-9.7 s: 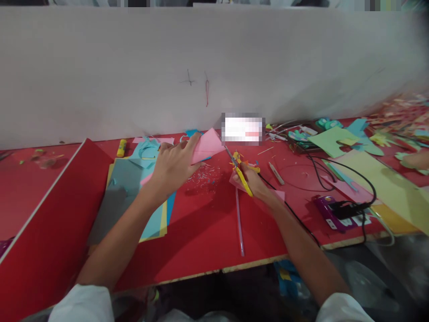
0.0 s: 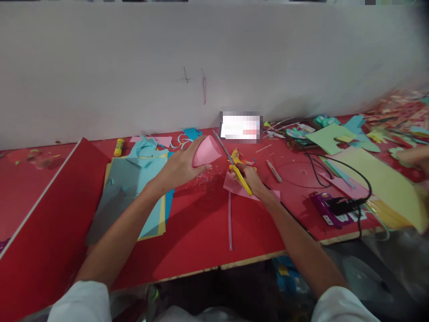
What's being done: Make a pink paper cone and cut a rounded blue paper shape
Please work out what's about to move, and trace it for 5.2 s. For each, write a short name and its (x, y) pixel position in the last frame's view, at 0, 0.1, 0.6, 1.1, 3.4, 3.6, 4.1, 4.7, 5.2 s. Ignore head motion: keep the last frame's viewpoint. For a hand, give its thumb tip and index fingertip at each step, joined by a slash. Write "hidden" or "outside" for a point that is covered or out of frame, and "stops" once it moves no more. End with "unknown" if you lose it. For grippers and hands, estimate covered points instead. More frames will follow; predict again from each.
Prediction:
pink paper cone: (201, 156) (200, 156) (197, 159) (197, 160) (188, 173) (188, 177) (189, 179) (186, 168) (174, 133)
scissors with yellow and red handles: (233, 164) (233, 164) (232, 166) (232, 167) (228, 171) (228, 172) (228, 175) (229, 167) (201, 190)
left hand: (210, 165)/(207, 133) (210, 166)/(207, 134) (211, 169)/(207, 140) (211, 170)/(207, 141) (191, 183)/(202, 179) (193, 186)/(198, 186) (186, 188)/(195, 189) (189, 171)/(197, 167) (186, 145)/(177, 116)
right hand: (232, 164)/(235, 169) (232, 163)/(235, 169) (228, 175)/(233, 175) (229, 169)/(233, 172) (226, 184)/(234, 178) (226, 186)/(235, 180) (225, 185)/(236, 181) (226, 176)/(231, 168) (211, 196)/(210, 185)

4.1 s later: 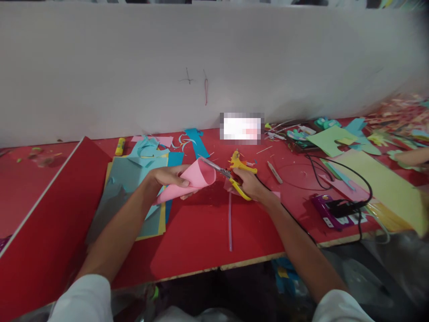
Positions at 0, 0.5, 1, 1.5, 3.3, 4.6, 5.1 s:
pink paper cone: (190, 179) (187, 168) (176, 133) (206, 158) (201, 127) (196, 128) (202, 129)
scissors with yellow and red handles: (229, 175) (230, 168) (201, 190) (194, 202) stops
left hand: (187, 188)/(195, 189) (191, 171)/(198, 167) (188, 145)/(179, 116) (210, 177)/(236, 181) (203, 138)/(200, 122) (199, 135)/(194, 121) (205, 136)/(204, 126)
right hand: (225, 186)/(236, 182) (226, 176)/(231, 169) (211, 196)/(211, 185) (236, 158)/(212, 166) (201, 139)/(206, 121) (199, 141)/(201, 125) (199, 126)/(200, 111)

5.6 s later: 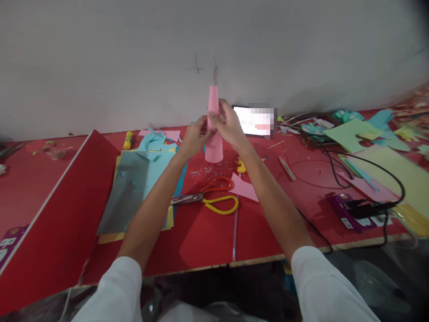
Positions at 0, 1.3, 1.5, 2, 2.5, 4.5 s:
pink paper cone: (214, 127) (226, 128) (227, 128) (231, 148) (218, 145) (205, 140)
scissors with yellow and red handles: (202, 197) (202, 197) (202, 197) (202, 197) (202, 197) (244, 162)
left hand: (217, 127)/(218, 119) (219, 134)/(220, 123) (215, 131)/(222, 126) (209, 157)/(233, 152) (222, 157)/(214, 123) (206, 152)/(205, 120)
right hand: (206, 111)/(207, 102) (220, 104)/(220, 108) (221, 101)/(221, 106) (228, 102)/(225, 115) (217, 148)/(216, 147) (233, 168)/(238, 169)

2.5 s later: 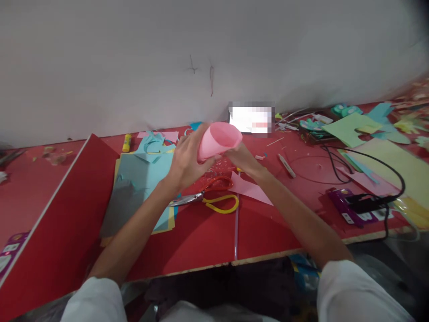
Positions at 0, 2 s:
pink paper cone: (216, 145) (202, 140)
scissors with yellow and red handles: (202, 197) (243, 160)
left hand: (219, 157)/(210, 123) (203, 152)/(201, 121)
right hand: (215, 148)/(214, 147) (232, 167)/(237, 168)

